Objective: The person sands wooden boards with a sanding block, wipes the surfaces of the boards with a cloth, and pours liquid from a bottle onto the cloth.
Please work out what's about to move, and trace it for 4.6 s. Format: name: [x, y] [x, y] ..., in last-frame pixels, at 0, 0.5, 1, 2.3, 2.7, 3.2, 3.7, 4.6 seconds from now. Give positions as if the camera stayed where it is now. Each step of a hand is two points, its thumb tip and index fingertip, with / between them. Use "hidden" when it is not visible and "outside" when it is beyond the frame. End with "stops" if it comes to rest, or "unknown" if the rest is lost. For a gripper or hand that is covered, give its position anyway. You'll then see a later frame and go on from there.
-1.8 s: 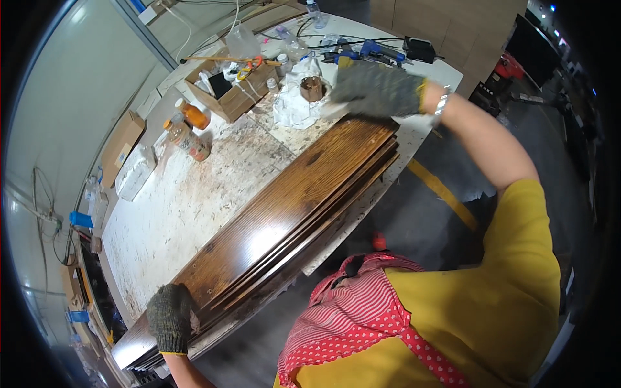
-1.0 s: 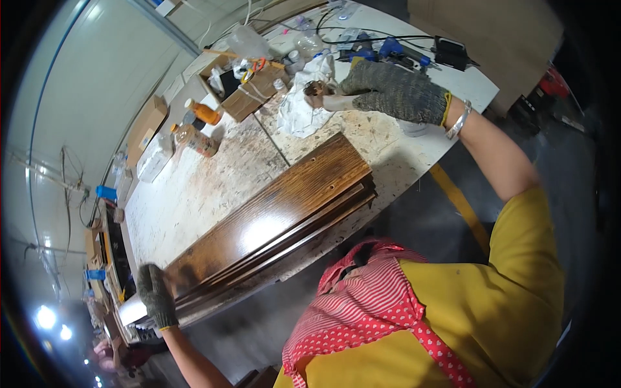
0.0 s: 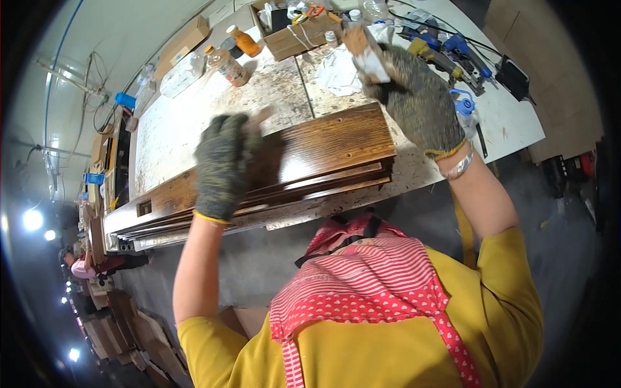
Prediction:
sanding block: [365, 52] [347, 37] [325, 72] [334, 79] [326, 82] [348, 82] [363, 76] [370, 71]
stained wiping cloth: [256, 120] [388, 135] [380, 150] [256, 142] [162, 203] hidden hidden [133, 211]
long wooden board with rectangular slot: [277, 158] [277, 158] [277, 158] [277, 158] [277, 158] [277, 158] [277, 158] [205, 178]
left hand: [256, 131]/[249, 119] [379, 171]/[386, 140] [361, 176]/[358, 143] [243, 176]/[232, 174] [159, 192]/[154, 192] [203, 156]/[198, 155] [146, 170]/[144, 173] [139, 208]/[137, 211]
right hand: [374, 88]/[368, 55] [357, 69]/[347, 44] [368, 96]/[335, 73] [363, 94]/[336, 79] [351, 89]/[341, 74] [373, 109]/[355, 88] [385, 86]/[381, 69] [391, 79]/[384, 63]

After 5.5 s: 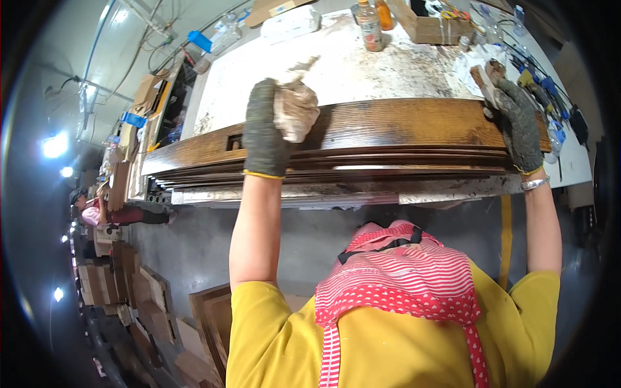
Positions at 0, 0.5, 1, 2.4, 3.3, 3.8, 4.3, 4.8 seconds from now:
sanding block: [483, 83] [482, 89] [480, 89] [477, 84] [484, 82] [477, 81] [385, 75] [394, 75]
stained wiping cloth: [295, 107] [310, 131] [286, 132] [316, 113] [285, 142] [178, 139] [228, 147] [180, 160]
left hand: [265, 84]/[281, 81] [305, 117]/[296, 104] [282, 134]/[273, 133] [317, 107]/[311, 102] [272, 142]/[264, 131] [167, 134]/[166, 130] [224, 156]/[220, 153] [179, 156]/[175, 152]
right hand: [500, 104]/[494, 84] [497, 115]/[491, 95] [500, 109]/[492, 94] [490, 103]/[492, 84] [501, 106]/[497, 84] [487, 105]/[485, 85] [399, 92]/[391, 73] [403, 96]/[395, 76]

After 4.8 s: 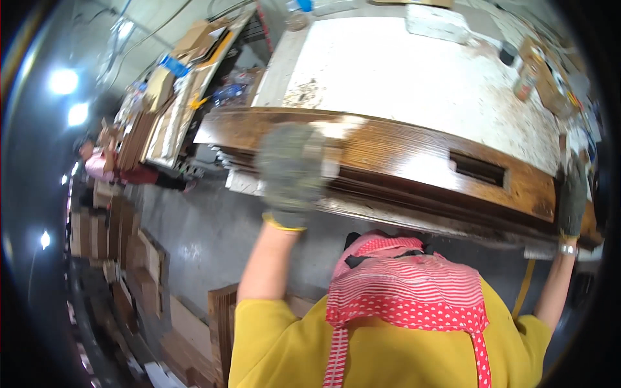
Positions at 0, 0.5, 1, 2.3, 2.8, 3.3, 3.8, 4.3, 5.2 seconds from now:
sanding block: [565, 153] [542, 144] [556, 156] [552, 149] [531, 130] [565, 152] [568, 179] [549, 151] hidden
stained wiping cloth: [328, 150] [306, 126] [267, 103] [281, 109] [442, 163] hidden hidden hidden [471, 173]
long wooden board with rectangular slot: [412, 155] [412, 155] [412, 155] [412, 155] [486, 171] [554, 162] [552, 185] [546, 178] [545, 184]
left hand: [326, 143]/[321, 133] [295, 141]/[293, 132] [262, 116]/[260, 105] [276, 125]/[272, 123] [441, 159]/[438, 130] [438, 117]/[437, 105] [441, 190]/[453, 177] [432, 180]/[457, 158] [489, 159]/[477, 121]
right hand: [564, 173]/[567, 156] [545, 169]/[550, 150] [557, 177]/[561, 159] [547, 171]/[552, 153] [531, 148]/[530, 137] [569, 171]/[560, 153] [572, 201]/[562, 178] [553, 167]/[547, 155] unknown

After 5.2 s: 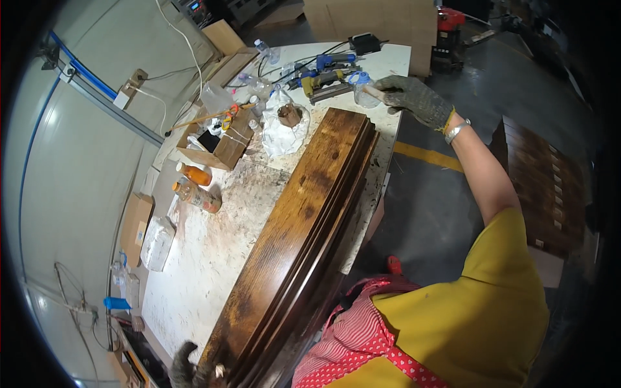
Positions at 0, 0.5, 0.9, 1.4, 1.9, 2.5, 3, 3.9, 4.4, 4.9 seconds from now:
sanding block: [375, 94] [342, 104] [382, 107] [360, 169] [339, 203] [395, 121] [365, 97] [337, 111] [302, 102] [287, 105]
stained wiping cloth: [217, 372] [244, 335] [243, 338] [242, 339] [245, 334] [229, 336] [239, 167] [288, 137] [279, 151] [285, 147]
small putty knife: hidden hidden hidden hidden hidden hidden hidden [286, 114] [280, 121] [272, 123]
left hand: [210, 359]/[193, 342] [245, 311]/[233, 304] [242, 314]/[230, 299] [237, 315]/[225, 297] [244, 313]/[225, 295] [208, 313]/[203, 296] [242, 158]/[234, 153] [285, 121]/[282, 123] [271, 125]/[267, 131] [269, 133]/[269, 131]
right hand: [385, 96]/[376, 88] [351, 105]/[337, 98] [393, 109]/[381, 98] [373, 173]/[363, 152] [355, 207]/[345, 188] [403, 139]/[395, 121] [377, 103]/[365, 91] [348, 103]/[338, 110] [309, 106]/[306, 104] [296, 110]/[289, 103]

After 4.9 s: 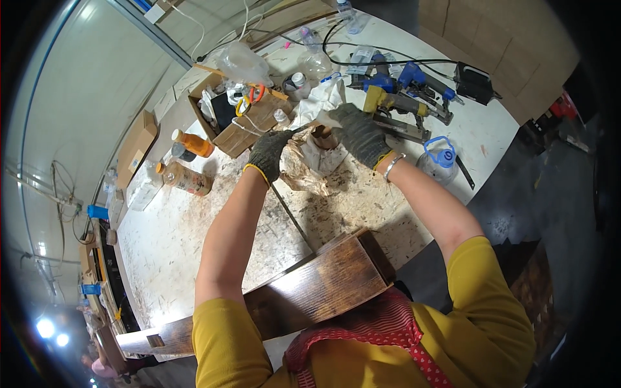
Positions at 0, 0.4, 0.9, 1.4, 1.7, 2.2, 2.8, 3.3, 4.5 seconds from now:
sanding block: [328, 119] [341, 129] [336, 134] [338, 134] [329, 117] [329, 124] [394, 180] [369, 221] [363, 314]
stained wiping cloth: [301, 167] [294, 167] [312, 171] [301, 168] [305, 161] [302, 167] [262, 176] [204, 296] [164, 318]
small putty knife: [299, 129] [299, 127] [308, 137] [304, 132] [314, 127] [312, 134] stops
left hand: [289, 141]/[293, 135] [282, 147]/[289, 138] [299, 148]/[302, 142] [292, 136]/[291, 139] [307, 130]/[302, 129] [306, 133]/[299, 133] [274, 143]/[273, 134] [194, 273]/[191, 261] [150, 303]/[150, 295]
right hand: [336, 132]/[332, 117] [346, 135]/[340, 132] [346, 129]/[335, 125] [348, 127]/[338, 125] [332, 121]/[335, 118] [336, 132]/[334, 126] [409, 185]/[398, 171] [389, 232]/[376, 208] [364, 323]/[374, 320]

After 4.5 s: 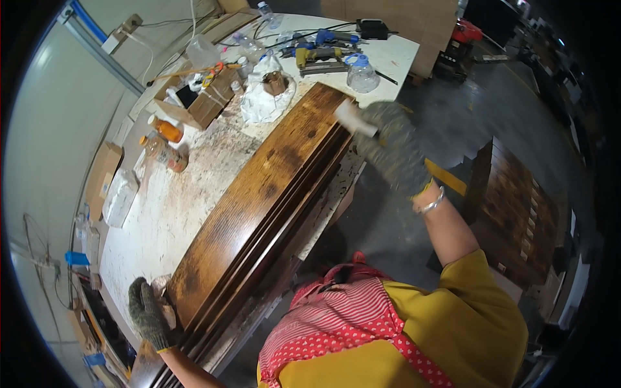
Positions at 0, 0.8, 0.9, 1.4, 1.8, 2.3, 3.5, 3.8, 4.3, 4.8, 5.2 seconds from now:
sanding block: [353, 118] [297, 197] [265, 236] [264, 234] [257, 238] [219, 286] [169, 359] [171, 347] [191, 370] [189, 342] [173, 360]
stained wiping cloth: [165, 306] [134, 349] [139, 358] [143, 355] [143, 352] [146, 356] [141, 373] [140, 375] [144, 379] stops
left hand: [146, 286]/[144, 280] [119, 337]/[111, 329] [122, 341]/[117, 335] [125, 341]/[123, 336] [124, 339]/[123, 335] [128, 341]/[126, 334] [128, 361]/[126, 357] [127, 362]/[125, 358] [135, 366]/[132, 359] stops
right hand: [360, 134]/[363, 117] [300, 215]/[299, 200] [273, 253]/[269, 239] [268, 252]/[266, 237] [261, 259]/[260, 245] [228, 303]/[224, 289] [186, 368]/[175, 359] [186, 357]/[175, 350] [199, 384]/[192, 362] [197, 348]/[189, 342] [183, 368]/[172, 360]

